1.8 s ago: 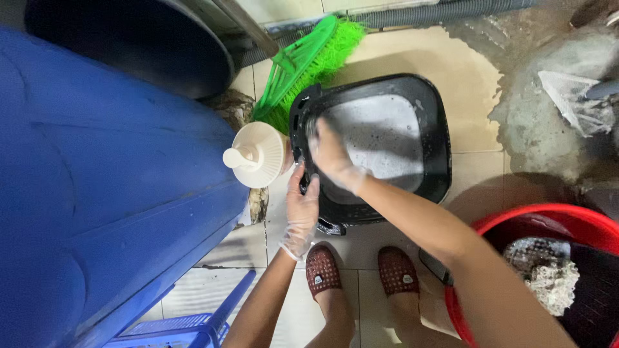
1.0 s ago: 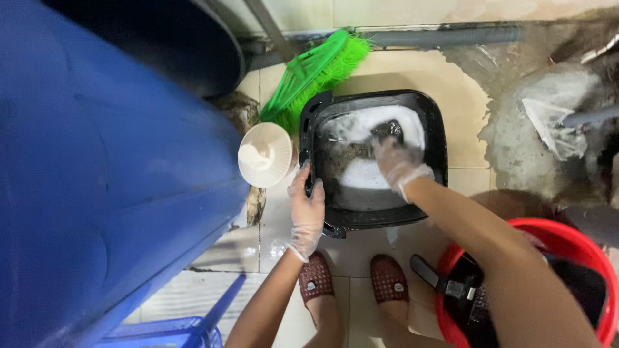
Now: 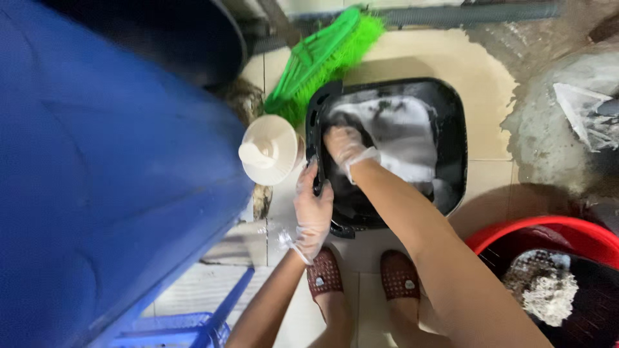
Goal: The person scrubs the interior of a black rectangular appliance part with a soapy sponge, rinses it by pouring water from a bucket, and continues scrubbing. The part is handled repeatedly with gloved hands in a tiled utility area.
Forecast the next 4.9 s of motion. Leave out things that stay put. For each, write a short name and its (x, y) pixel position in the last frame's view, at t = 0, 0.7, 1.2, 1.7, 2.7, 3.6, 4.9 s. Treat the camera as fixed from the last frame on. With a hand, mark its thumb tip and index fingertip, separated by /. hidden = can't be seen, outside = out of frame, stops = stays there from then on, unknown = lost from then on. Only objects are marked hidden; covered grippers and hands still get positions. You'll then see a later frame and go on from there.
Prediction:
steel wool scrubber: (343, 127) (352, 171) (352, 171) (348, 172) (346, 164) (342, 148) (338, 135)
right hand: (341, 146)/(342, 147) (350, 177)/(348, 168) (365, 184)/(348, 166) (352, 178)/(352, 169) (351, 180)/(342, 165) (338, 165)/(338, 166) (337, 154)/(338, 150)

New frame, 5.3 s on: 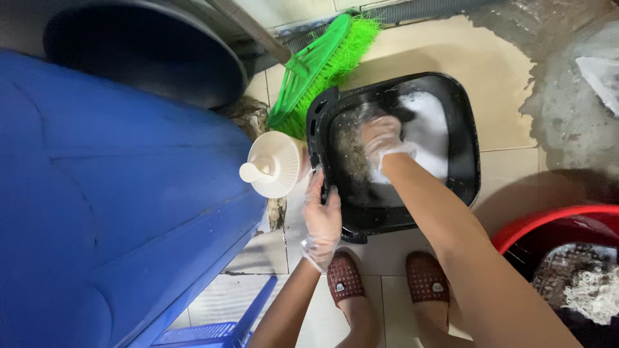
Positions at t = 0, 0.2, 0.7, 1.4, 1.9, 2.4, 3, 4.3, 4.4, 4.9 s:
black air fryer drawer: (393, 154) (392, 159) (391, 152) (387, 161) (387, 157) (387, 154) (389, 153) (404, 178) (422, 181) (578, 284)
steel wool scrubber: (371, 119) (348, 137) (369, 127) (363, 154) (363, 146) (360, 130) (396, 183) (465, 209) (489, 218) outside
left hand: (334, 191)/(320, 171) (333, 192)/(320, 172) (331, 190)/(318, 170) (330, 190)/(317, 169) (330, 190)/(317, 169) (330, 187)/(318, 167) (331, 187)/(317, 166) (343, 177)/(336, 178) (350, 172)/(343, 171) (444, 224)/(430, 202)
right hand: (369, 138)/(372, 139) (347, 147)/(347, 147) (363, 162)/(360, 143) (362, 171)/(362, 149) (367, 156)/(363, 141) (364, 141)/(365, 129) (402, 192)/(391, 184) (471, 208)/(478, 198) (490, 222)/(500, 212) outside

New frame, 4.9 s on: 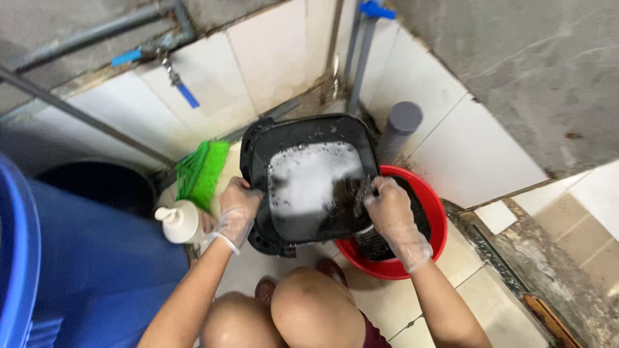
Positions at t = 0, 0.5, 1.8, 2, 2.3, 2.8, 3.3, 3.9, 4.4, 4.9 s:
black air fryer drawer: (309, 181) (451, 228) outside outside outside outside outside outside outside (553, 297)
steel wool scrubber: (365, 196) (481, 265) outside outside outside outside outside outside outside outside
left hand: (257, 192)/(246, 187) (362, 201)/(359, 154) outside unknown
right hand: (371, 194)/(373, 186) (487, 272)/(497, 266) outside outside outside outside outside outside outside outside

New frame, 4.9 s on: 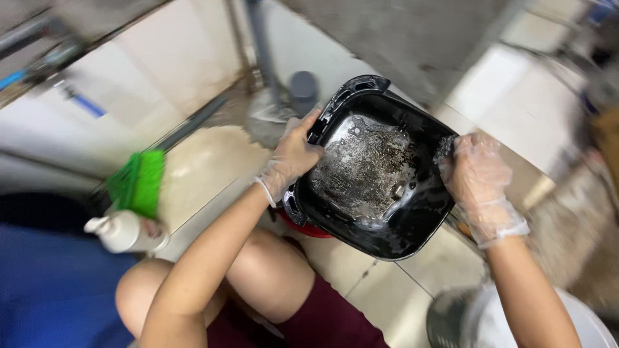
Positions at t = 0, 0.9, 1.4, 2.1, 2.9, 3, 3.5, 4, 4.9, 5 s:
black air fryer drawer: (372, 172) (186, 195) (194, 222) (163, 228) (163, 228) (163, 228) (183, 224) stops
steel wool scrubber: (446, 153) (210, 148) (206, 187) (150, 250) (166, 228) (193, 210) (218, 245) (218, 203) (215, 233) (230, 214)
left hand: (318, 150)/(317, 107) (170, 224)/(139, 213) (189, 255)/(168, 254) (117, 274)/(97, 265) (133, 280)/(109, 266) (137, 283)/(107, 272) (178, 264)/(161, 259) stops
right hand: (445, 161)/(459, 145) (214, 146)/(207, 139) (210, 185)/(202, 177) (147, 243)/(140, 245) (171, 223)/(163, 224) (186, 205)/(182, 204) (220, 227)/(215, 229) (221, 218)/(216, 216) (222, 232)/(224, 232) (235, 221)/(236, 221)

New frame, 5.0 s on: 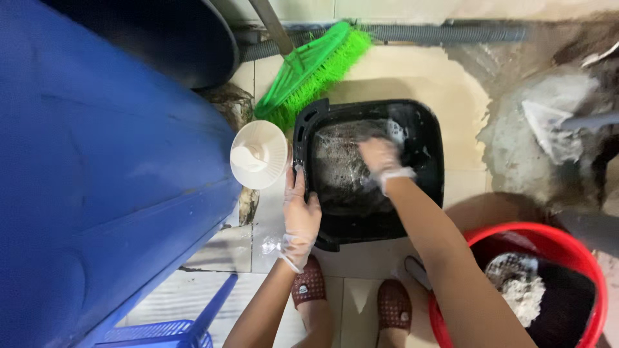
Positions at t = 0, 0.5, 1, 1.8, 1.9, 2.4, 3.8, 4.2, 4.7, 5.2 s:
steel wool scrubber: (372, 138) (367, 134) (363, 140) (370, 131) (343, 141) (325, 143) (363, 143) (365, 133) (370, 148) (368, 161)
right hand: (370, 154)/(370, 152) (368, 154)/(365, 150) (367, 153)/(369, 152) (362, 151)/(367, 150) (349, 150)/(353, 149) (331, 155)/(333, 157) (363, 161)/(368, 161) (362, 163)/(366, 161) (369, 168)/(369, 159) (371, 179)/(368, 165)

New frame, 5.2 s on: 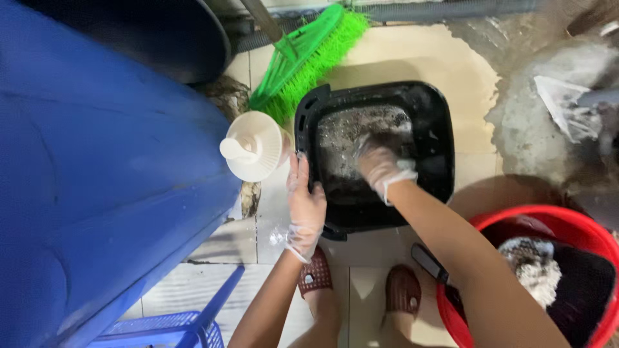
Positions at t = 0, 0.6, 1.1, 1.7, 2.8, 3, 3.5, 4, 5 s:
black air fryer drawer: (374, 158) (376, 151) (377, 150) (377, 152) (379, 147) (376, 146) (378, 153) (379, 146) (379, 154)
steel wool scrubber: (370, 146) (364, 157) (361, 161) (372, 122) (342, 141) (345, 127) (330, 131) (350, 112) (378, 121)
left hand: (317, 184)/(301, 152) (318, 183)/(301, 151) (319, 183)/(302, 150) (320, 183)/(303, 149) (320, 179)/(304, 147) (319, 181)/(302, 149) (321, 182)/(305, 150) (320, 181)/(305, 148) (321, 190)/(287, 169)
right hand: (373, 164)/(371, 150) (374, 169)/(373, 159) (371, 169)/(370, 162) (376, 144)/(373, 134) (344, 146)/(342, 140) (351, 143)/(350, 138) (335, 131)/(335, 125) (354, 140)/(356, 130) (376, 144)/(374, 123)

